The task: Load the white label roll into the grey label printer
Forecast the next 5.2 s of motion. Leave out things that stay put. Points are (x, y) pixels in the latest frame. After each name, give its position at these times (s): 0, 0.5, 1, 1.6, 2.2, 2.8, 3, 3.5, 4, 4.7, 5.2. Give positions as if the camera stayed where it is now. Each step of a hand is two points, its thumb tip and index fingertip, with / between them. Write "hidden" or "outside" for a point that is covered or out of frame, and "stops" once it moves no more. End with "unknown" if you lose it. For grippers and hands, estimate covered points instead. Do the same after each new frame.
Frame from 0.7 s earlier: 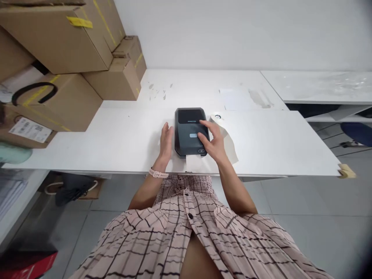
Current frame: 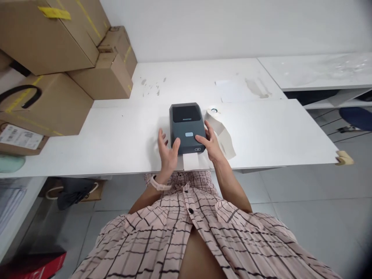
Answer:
grey label printer with hinged lid: (188, 128) (187, 128) (187, 128) (189, 125) (185, 108) stops
small narrow white paper roll: (191, 160) (190, 160) (189, 162) (189, 162) (189, 162) (185, 129) (184, 131) (281, 138) (228, 126) stops
large wide white label roll: (212, 115) (212, 115) (212, 115) (212, 115) (212, 115) (212, 115) (212, 115) (212, 115) (212, 115) (214, 115) (194, 108)
left hand: (177, 140)/(165, 131) (195, 159)/(190, 168) (172, 151)/(173, 153) (169, 131)/(166, 116) (181, 129)/(169, 115) (175, 131)/(168, 115) (175, 131)/(168, 115) (175, 131)/(169, 116) stops
right hand: (195, 135)/(205, 119) (196, 135)/(204, 120) (183, 145)/(181, 136) (217, 130)/(215, 114) (195, 81)/(202, 60) (186, 131)/(181, 131) (187, 135)/(176, 130) (273, 142)/(281, 134) (226, 129)/(228, 123) (216, 121)/(209, 110) (199, 121)/(193, 107)

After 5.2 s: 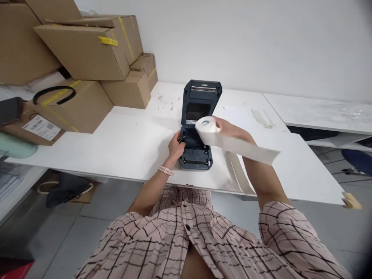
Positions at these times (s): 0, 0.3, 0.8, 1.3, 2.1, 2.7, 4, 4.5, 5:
grey label printer with hinged lid: (196, 126) (195, 126) (196, 126) (197, 126) (197, 126) (198, 144) stops
large wide white label roll: (206, 129) (193, 141) (193, 141) (195, 140) (196, 141) (196, 141) (200, 177) stops
left hand: (184, 145)/(182, 130) (184, 145)/(182, 131) (183, 145)/(182, 131) (184, 143)/(181, 133) (198, 179)/(203, 166) (184, 161)/(175, 147) (197, 172)/(194, 178) (177, 164)/(177, 166) (190, 163)/(178, 147)
right hand: (208, 141)/(205, 127) (195, 150)/(190, 139) (192, 166)/(190, 155) (191, 168)/(189, 156) (219, 78)/(212, 73) (209, 150)/(215, 138) (205, 154)/(211, 144) (195, 160)/(199, 142) (211, 161)/(213, 150)

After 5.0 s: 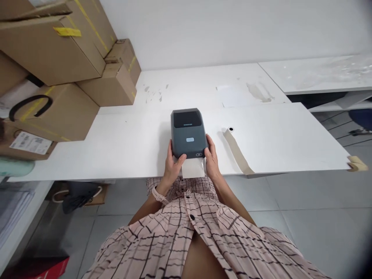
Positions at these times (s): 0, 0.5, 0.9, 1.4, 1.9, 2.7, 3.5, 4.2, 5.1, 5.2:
grey label printer with hinged lid: (189, 133) (189, 129) (186, 115) stops
small narrow white paper roll: (228, 132) (228, 132) (228, 132) (228, 132) (228, 132) (229, 133) (185, 135) stops
large wide white label roll: (193, 167) (193, 167) (193, 167) (185, 132) (218, 119) (212, 123) stops
left hand: (184, 154)/(171, 140) (170, 133)/(168, 120) (178, 136)/(174, 123) (176, 137)/(168, 121) (177, 136)/(171, 122) (176, 137)/(172, 123) (176, 136)/(172, 123) (177, 137)/(173, 123) (181, 133)/(174, 123) (181, 134)/(174, 123)
right hand: (205, 148)/(207, 136) (217, 124)/(214, 107) (197, 93)/(208, 68) (183, 138)/(174, 119) (218, 124)/(213, 95) (232, 137)/(228, 127) (187, 137)/(180, 132) (188, 157)/(185, 151) (193, 161)/(186, 154) (194, 163)/(186, 154)

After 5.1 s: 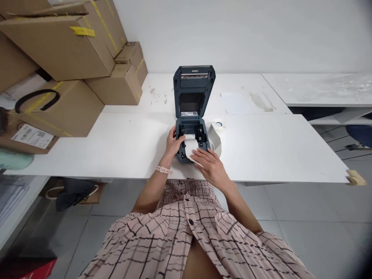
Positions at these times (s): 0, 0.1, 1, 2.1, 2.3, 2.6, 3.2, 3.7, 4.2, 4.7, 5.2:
grey label printer with hinged lid: (192, 116) (192, 116) (192, 117) (193, 136) (194, 137) (194, 136) (193, 137) (195, 132) (192, 118) stops
small narrow white paper roll: (190, 138) (191, 138) (194, 169) (194, 169) (194, 169) (194, 168) (192, 139) (192, 139) (192, 139) (189, 139) (249, 151)
left hand: (185, 136)/(179, 125) (185, 136)/(179, 125) (192, 155)/(178, 139) (187, 145)/(176, 134) (184, 155)/(175, 147) (197, 167)/(189, 178) (173, 153)/(172, 152) (172, 132)/(170, 119) (187, 137)/(179, 120) (181, 138)/(175, 121) (181, 139)/(177, 123)
right hand: (196, 164)/(190, 156) (197, 166)/(190, 157) (210, 152)/(206, 128) (204, 149)/(196, 138) (205, 150)/(196, 142) (205, 151)/(196, 143) (191, 151)/(193, 145) (230, 131)/(229, 110) (198, 115)/(194, 106) (189, 140)/(181, 138) (246, 154)/(241, 146)

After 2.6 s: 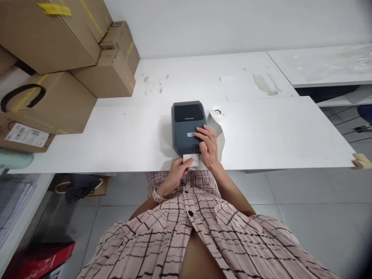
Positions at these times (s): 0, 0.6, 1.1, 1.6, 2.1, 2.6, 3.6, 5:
grey label printer with hinged lid: (189, 127) (188, 128) (190, 123) (188, 108) stops
small narrow white paper roll: (191, 160) (188, 131) (188, 131) (188, 131) (185, 131) (248, 140) (227, 127) (227, 127)
large wide white label roll: (216, 115) (216, 115) (216, 115) (216, 115) (216, 115) (216, 115) (214, 115) (188, 125)
left hand: (193, 159)/(187, 170) (168, 146)/(169, 145) (164, 124)/(162, 110) (183, 129)/(174, 110) (177, 130)/(170, 112) stops
right hand: (202, 142)/(192, 135) (187, 143)/(189, 137) (226, 119)/(225, 96) (193, 104)/(188, 94) (185, 131)/(178, 130) (245, 143)/(240, 135) (214, 122)/(213, 108) (187, 134)/(179, 121)

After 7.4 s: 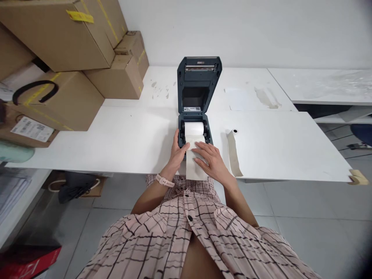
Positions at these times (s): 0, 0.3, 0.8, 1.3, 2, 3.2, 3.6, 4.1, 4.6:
grey label printer with hinged lid: (195, 112) (196, 113) (197, 115) (197, 132) (196, 132) (197, 133) (199, 129) (196, 116) (195, 113)
large wide white label roll: (194, 129) (198, 169) stops
left hand: (190, 142)/(179, 128) (191, 143)/(179, 128) (192, 157)/(178, 141) (186, 139)/(174, 129) (182, 160)/(182, 162) (187, 152)/(177, 138) (173, 140)/(176, 125) (186, 132)/(176, 118) (184, 134)/(176, 118)
right hand: (195, 159)/(190, 150) (199, 154)/(194, 143) (234, 57)/(214, 60) (209, 142)/(216, 128) (208, 144)/(213, 130) (218, 149)/(221, 137) (233, 138)/(226, 124) (217, 75)/(237, 53) (205, 72)/(223, 47)

